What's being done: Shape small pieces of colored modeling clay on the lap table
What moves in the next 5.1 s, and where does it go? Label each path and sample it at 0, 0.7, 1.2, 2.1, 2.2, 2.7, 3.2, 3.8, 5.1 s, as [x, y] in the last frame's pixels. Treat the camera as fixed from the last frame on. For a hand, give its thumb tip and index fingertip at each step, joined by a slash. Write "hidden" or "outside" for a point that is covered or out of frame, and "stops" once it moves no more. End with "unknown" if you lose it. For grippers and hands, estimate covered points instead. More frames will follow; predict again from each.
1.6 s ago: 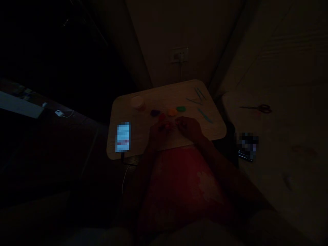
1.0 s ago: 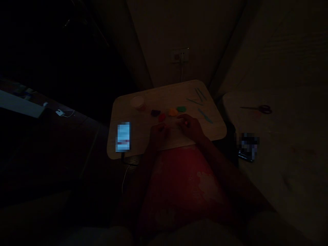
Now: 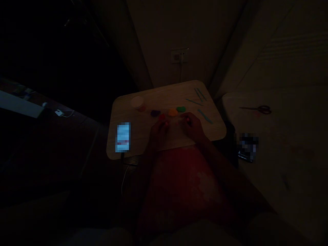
left hand: [168, 122]/[169, 123] [167, 123]/[168, 127] [169, 123]/[169, 123] [167, 123]/[168, 121] [167, 123]/[168, 121] [167, 123]/[168, 126] [166, 144]/[168, 132] [173, 144]/[166, 126] [169, 152]/[163, 133]

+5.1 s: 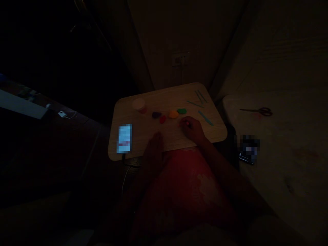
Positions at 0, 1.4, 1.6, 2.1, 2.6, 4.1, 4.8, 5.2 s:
left hand: [170, 153]/[164, 135] [181, 148]/[176, 128] [182, 143]/[175, 124] [175, 152]/[172, 132] [182, 142]/[177, 123] [174, 124]/[173, 124] [176, 125]/[175, 124] [175, 125]/[175, 125]

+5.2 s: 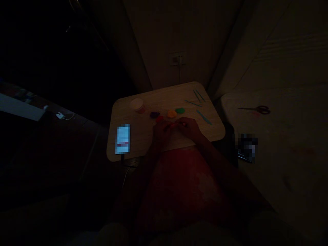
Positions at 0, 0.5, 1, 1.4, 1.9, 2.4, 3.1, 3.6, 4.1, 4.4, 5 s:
small lump of pink clay: [180, 124] [177, 124] [186, 118] [181, 120] hidden hidden hidden [184, 119] [183, 119] [183, 122] [185, 118]
left hand: [174, 125]/[174, 125] [173, 124]/[171, 122] [173, 125]/[172, 123] [175, 126]/[173, 124] [173, 127]/[175, 130] [172, 127]/[172, 135] [171, 125]/[167, 133] [168, 123]/[171, 126] [167, 123]/[169, 125] [168, 124]/[170, 127] [168, 127]/[171, 129]
right hand: [176, 124]/[173, 124] [177, 123]/[175, 123] [184, 117]/[182, 117] [178, 122]/[177, 120] [173, 129]/[170, 128] [171, 130]/[171, 130] [171, 128]/[171, 132] [183, 117]/[182, 121] [182, 118]/[179, 117] [180, 120]/[180, 122] [185, 117]/[180, 117]

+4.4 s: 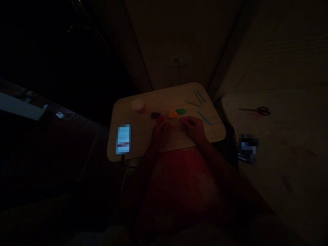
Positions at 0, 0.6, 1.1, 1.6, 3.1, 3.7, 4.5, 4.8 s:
right hand: [181, 121]/[180, 123] [186, 118]/[181, 117] [187, 117]/[182, 113] [186, 117]/[185, 125] [185, 117]/[186, 124] [184, 118]/[181, 116] [183, 120]/[181, 122] [182, 122]/[182, 124]

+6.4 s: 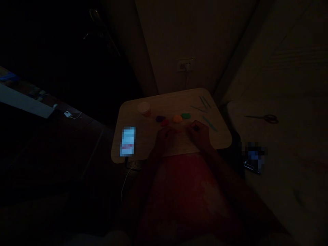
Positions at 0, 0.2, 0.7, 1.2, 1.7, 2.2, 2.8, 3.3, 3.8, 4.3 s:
right hand: [186, 126]/[189, 131] [188, 124]/[185, 126] [186, 125]/[185, 123] [187, 125]/[186, 128] [186, 126]/[193, 128] [188, 125]/[190, 127] [190, 123]/[186, 121] [186, 125]/[185, 125] [189, 124]/[188, 130] [189, 124]/[185, 124]

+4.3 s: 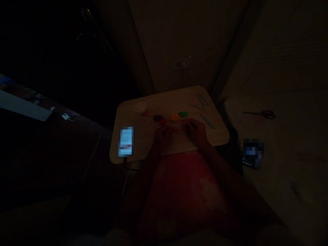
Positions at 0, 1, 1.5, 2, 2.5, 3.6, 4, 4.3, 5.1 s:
right hand: [186, 122]/[182, 122] [186, 122]/[181, 121] [186, 122]/[187, 130] [187, 121]/[182, 120] [183, 123]/[181, 123] [183, 124]/[181, 121] [185, 123]/[182, 122] [186, 122]/[183, 120] [184, 124]/[184, 126]

